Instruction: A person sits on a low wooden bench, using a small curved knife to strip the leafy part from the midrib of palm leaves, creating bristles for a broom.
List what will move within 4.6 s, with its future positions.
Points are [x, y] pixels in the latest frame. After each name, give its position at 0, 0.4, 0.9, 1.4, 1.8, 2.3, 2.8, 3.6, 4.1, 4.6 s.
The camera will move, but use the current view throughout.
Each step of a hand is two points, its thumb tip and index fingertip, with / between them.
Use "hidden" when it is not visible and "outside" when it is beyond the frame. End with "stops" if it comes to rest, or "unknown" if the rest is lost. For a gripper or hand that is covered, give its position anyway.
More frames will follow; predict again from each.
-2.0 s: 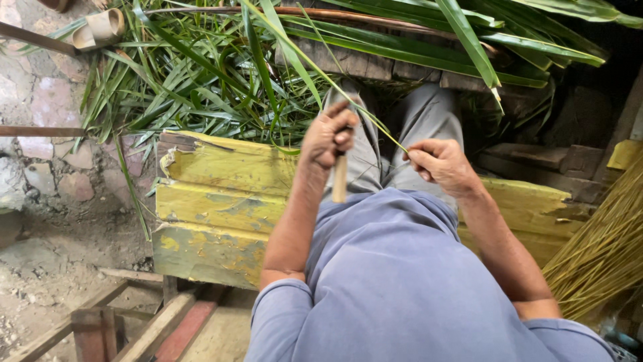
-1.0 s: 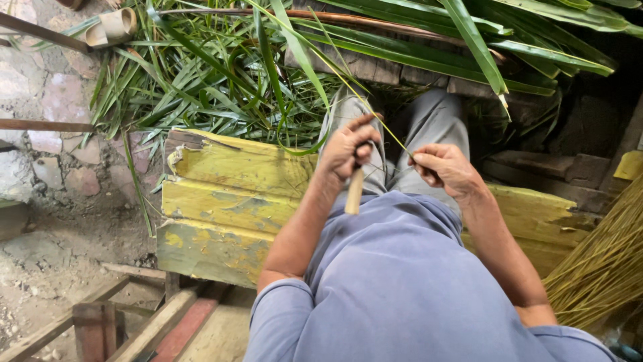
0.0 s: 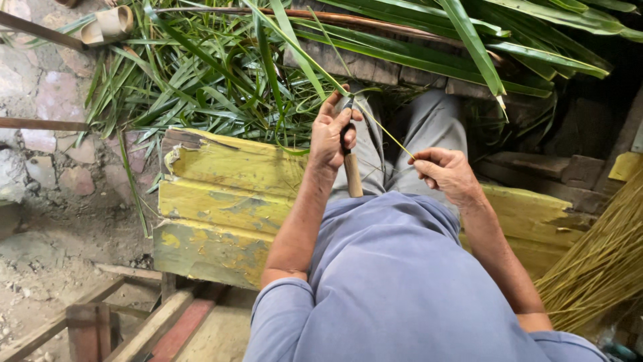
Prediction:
small knife with wooden handle: [348, 149] [348, 143] [341, 145] [348, 144] [337, 138] [295, 121] [311, 156] [341, 156] [298, 133] [324, 157]
thin palm leaf midrib: [339, 87] [342, 88] [339, 89] [343, 84] [345, 92] [336, 102] [350, 90] [343, 101] [350, 123] [364, 81]
left hand: [349, 109]/[344, 88] [350, 104]/[349, 83] [343, 107]/[338, 86] [351, 102]/[354, 79] [341, 96]/[342, 75] [291, 80]/[296, 68] [317, 126]/[316, 124] [345, 118]/[345, 105] [291, 92]/[294, 83] [327, 124]/[329, 118]
right hand: [416, 164]/[413, 157] [421, 166]/[417, 160] [418, 165]/[415, 160] [414, 170]/[410, 164] [426, 179]/[423, 173] [458, 195]/[451, 195] [447, 176]/[443, 173] [436, 186]/[430, 182] [466, 205]/[459, 205] [453, 175]/[446, 176]

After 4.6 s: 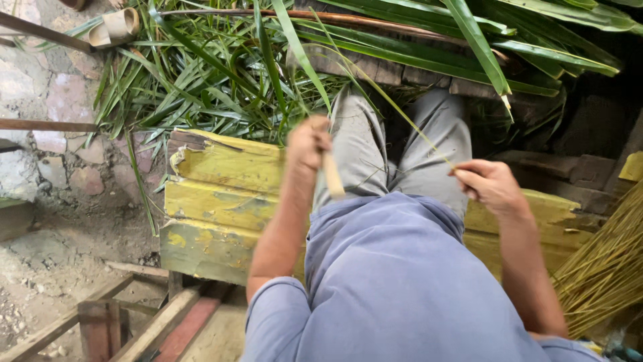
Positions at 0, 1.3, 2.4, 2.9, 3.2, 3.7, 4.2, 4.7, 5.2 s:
small knife with wooden handle: [327, 156] [339, 152] [284, 134] [353, 175] [344, 157] [292, 123] [351, 178] [256, 127] [358, 165]
thin palm leaf midrib: [367, 78] [366, 137] [378, 138] [376, 119] [371, 126] [385, 171] [346, 104] [355, 119] [311, 78]
left hand: [329, 123]/[331, 117] [339, 112]/[339, 107] [272, 95]/[269, 89] [368, 130]/[370, 114] [347, 111]/[349, 96] [283, 92]/[269, 92] [365, 134]/[368, 114] [229, 95]/[229, 84] [368, 122]/[367, 110]
right hand: [457, 174]/[450, 174] [467, 211]/[458, 188] [442, 188]/[431, 181] [419, 168]/[408, 164] [418, 176]/[407, 173] [441, 196]/[427, 194] [396, 149]/[389, 146] [475, 174]/[471, 175] [418, 161]/[414, 157]

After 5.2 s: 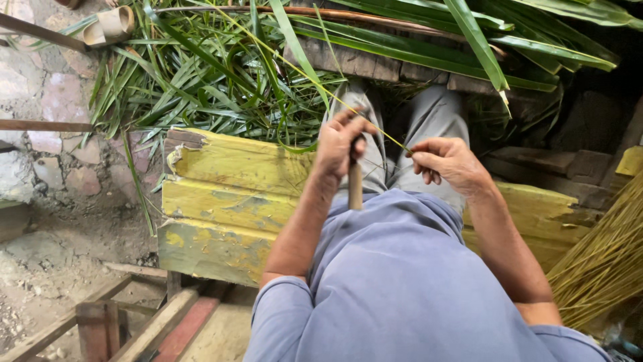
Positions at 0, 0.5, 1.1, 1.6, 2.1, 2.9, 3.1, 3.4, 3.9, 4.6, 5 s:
small knife with wooden handle: [355, 163] [366, 176] [309, 137] [243, 123] [267, 141] [368, 161] [347, 153] [330, 147] [360, 172] [282, 128] [333, 155]
thin palm leaf midrib: [306, 76] [321, 79] [354, 114] [398, 145] [425, 149] [477, 157] [453, 154] [438, 167] [424, 164] [471, 201] [454, 183]
left hand: [364, 120]/[363, 108] [387, 138]/[390, 127] [305, 98]/[304, 90] [227, 94]/[223, 88] [255, 109]/[251, 101] [379, 119]/[385, 114] [354, 110]/[359, 109] [338, 105]/[342, 101] [380, 137]/[386, 124] [278, 94]/[276, 86] [343, 119]/[344, 105]
right hand: [414, 158]/[410, 154] [416, 158]/[414, 152] [493, 188]/[489, 181] [553, 205]/[551, 199] unknown

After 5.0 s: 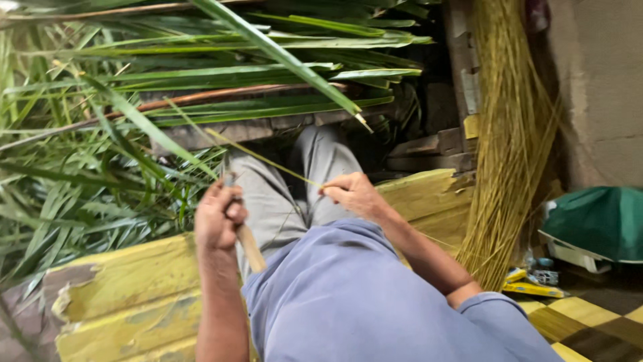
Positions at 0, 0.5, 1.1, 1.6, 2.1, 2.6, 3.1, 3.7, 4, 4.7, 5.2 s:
small knife with wooden handle: [239, 224] [290, 234] [249, 220] [178, 212] [292, 232] [241, 213] [277, 228] [234, 204] [230, 217] [192, 214] [213, 202]
thin palm leaf midrib: [352, 203] [323, 195] [334, 209] [346, 203] [322, 199] [336, 207] [328, 200] [338, 205] [340, 203] [415, 184] [475, 203]
left hand: [234, 189]/[229, 176] [294, 192]/[294, 178] [243, 183]/[242, 173] [161, 185]/[161, 179] [300, 196]/[302, 182] [239, 178]/[231, 168] [284, 189]/[280, 174] [218, 172]/[216, 168] [217, 174]/[219, 176] [179, 182]/[183, 175] [208, 169]/[209, 161]
right hand: [326, 192]/[320, 188] [307, 193]/[304, 191] [317, 205]/[312, 201] [340, 205]/[336, 202] [318, 196]/[314, 194] [330, 207]/[326, 205] [321, 194]/[318, 196] [327, 205]/[323, 202] [331, 199]/[328, 195] [402, 184]/[398, 186] [473, 200]/[469, 197]

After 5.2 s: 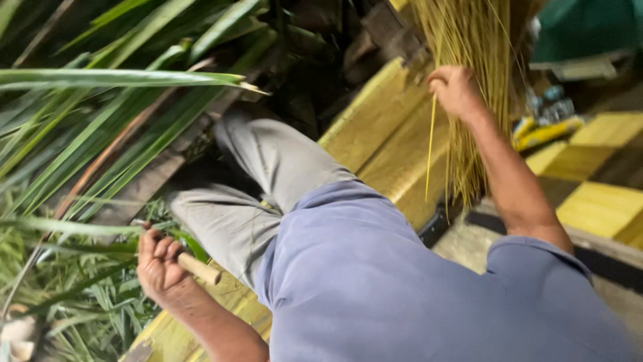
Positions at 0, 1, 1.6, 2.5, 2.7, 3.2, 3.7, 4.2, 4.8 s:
small knife with wooden handle: [178, 256] [205, 239] [210, 260] [238, 240] [236, 239] [234, 241] [237, 238] [232, 226] [214, 246]
long green palm leaf: [70, 77] [70, 77] [133, 66] [105, 224] [90, 231] [86, 234] [91, 229] [90, 227] [106, 245]
left hand: [149, 234]/[146, 226] [180, 217]/[174, 220] [178, 245]/[177, 239] [218, 209]/[213, 196] [214, 207]/[209, 195] [210, 210]/[205, 198] [211, 207]/[206, 198] [206, 201]/[207, 198] [191, 217]/[186, 216]
right hand: [432, 84]/[426, 82] [336, 55]/[329, 40] [180, 62]/[163, 58] [246, 174]/[242, 174] [226, 187]/[226, 190] [219, 191]/[218, 194] [222, 191]/[221, 196] [223, 191]/[217, 191] [247, 189]/[237, 192]

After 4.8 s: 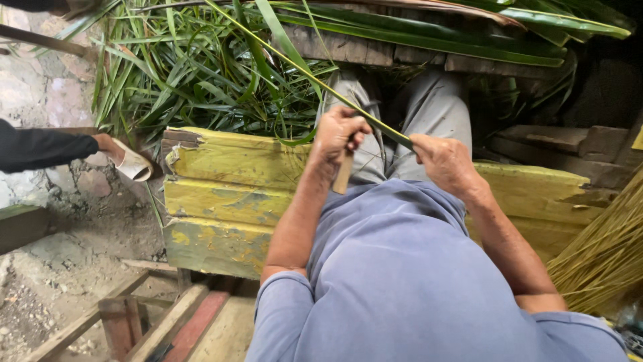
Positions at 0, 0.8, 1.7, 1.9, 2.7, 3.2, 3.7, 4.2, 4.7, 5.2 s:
small knife with wooden handle: [348, 154] [353, 157] [301, 141] [240, 147] [245, 126] [169, 102] [333, 143] [346, 139] [335, 132] [307, 119]
long green palm leaf: [296, 67] [323, 106] [324, 118] [323, 125] [313, 118] [323, 82] [301, 70] [273, 84] [273, 79] [252, 93]
left hand: [365, 120]/[357, 113] [347, 122]/[340, 119] [289, 111]/[278, 112] [214, 124]/[203, 120] [214, 86]/[219, 86] [136, 71]/[128, 68] [312, 101]/[327, 109] [335, 95]/[335, 99] [329, 93]/[325, 97] [296, 85]/[292, 90]
right hand: [417, 149]/[407, 142] [367, 130]/[367, 114] [330, 133]/[334, 118] [366, 127]/[365, 132] [385, 149]/[381, 136] [451, 145]/[456, 154] [385, 133]/[386, 134] [375, 139]/[369, 139] [362, 126]/[356, 116] [305, 112]/[310, 128]

